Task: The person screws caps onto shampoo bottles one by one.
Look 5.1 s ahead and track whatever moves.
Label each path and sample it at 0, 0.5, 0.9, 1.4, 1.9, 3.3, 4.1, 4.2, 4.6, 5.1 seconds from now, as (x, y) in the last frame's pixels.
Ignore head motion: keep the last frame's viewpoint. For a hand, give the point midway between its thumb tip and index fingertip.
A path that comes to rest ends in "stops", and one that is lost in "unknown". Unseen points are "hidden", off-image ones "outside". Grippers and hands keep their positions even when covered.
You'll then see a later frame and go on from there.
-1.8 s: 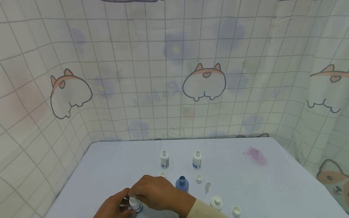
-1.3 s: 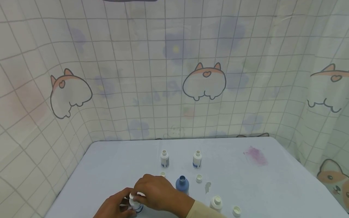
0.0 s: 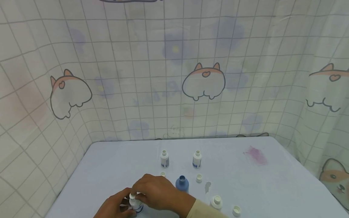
white bottle with blue label: (137, 205) (137, 205) (136, 205) (137, 206) (137, 205) (134, 200) (131, 192) (131, 192) (129, 189) (127, 184)
white bottle cap: (133, 196) (133, 197) (133, 196) (133, 196) (133, 195) (130, 192) (128, 183) (128, 183) (125, 180) (124, 176)
left hand: (139, 200) (139, 199) (139, 199) (139, 200) (139, 199) (137, 195) (134, 189) (134, 188) (130, 186) (129, 182)
right hand: (135, 193) (135, 193) (135, 193) (134, 193) (134, 192) (148, 191) (156, 190) (156, 190) (159, 191) (162, 191)

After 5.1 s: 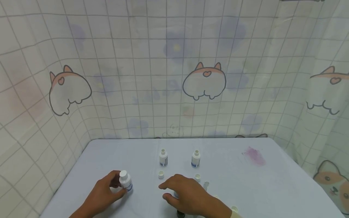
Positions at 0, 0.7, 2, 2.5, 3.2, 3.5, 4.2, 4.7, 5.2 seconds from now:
white bottle with blue label: (126, 182) (121, 178) (118, 173) (116, 172) (114, 170) (114, 169) (112, 167) (111, 165) (110, 164)
white bottle cap: (123, 174) (118, 171) (115, 166) (114, 164) (112, 162) (111, 162) (108, 160) (108, 158) (107, 156)
left hand: (128, 180) (124, 176) (120, 171) (119, 170) (117, 167) (116, 167) (114, 165) (113, 164) (112, 162)
right hand: (161, 189) (166, 190) (171, 191) (171, 189) (173, 190) (175, 191) (177, 191) stops

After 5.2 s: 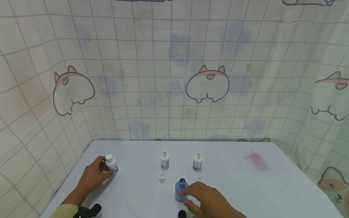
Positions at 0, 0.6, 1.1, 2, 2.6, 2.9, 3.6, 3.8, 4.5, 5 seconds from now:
left hand: (114, 164) (114, 162) (112, 162) (113, 158) (110, 155) (118, 156) (149, 169) (154, 173) (167, 180) (173, 182)
right hand: (181, 195) (182, 195) (183, 195) (183, 196) (183, 197) (182, 198) (178, 203) (177, 204) (176, 207) (176, 209)

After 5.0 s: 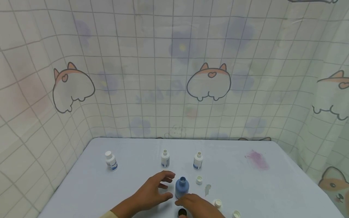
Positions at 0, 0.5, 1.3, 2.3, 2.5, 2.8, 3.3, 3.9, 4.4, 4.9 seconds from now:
blue bottle: (182, 187) (182, 187) (182, 187) (182, 188) (182, 188) (182, 188) (182, 188) (181, 189) (178, 190) (173, 193)
black bottle cap: (182, 212) (182, 212) (182, 212) (182, 214) (183, 213) (183, 213) (184, 213) (184, 209) (183, 207) (182, 202)
left hand: (174, 181) (175, 181) (178, 182) (179, 183) (180, 183) (180, 184) (181, 183) (179, 185) (176, 187) (173, 190)

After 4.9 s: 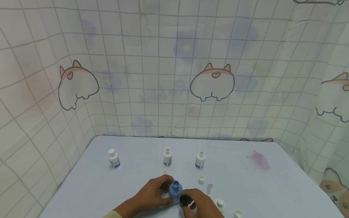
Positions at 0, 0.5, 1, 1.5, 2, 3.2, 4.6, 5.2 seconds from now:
black bottle cap: (185, 200) (185, 195) (185, 189) (185, 185) (183, 184) (180, 183) (173, 184) (173, 185)
right hand: (180, 198) (180, 192) (183, 186) (183, 183) (180, 182) (177, 180) (170, 181) (170, 182)

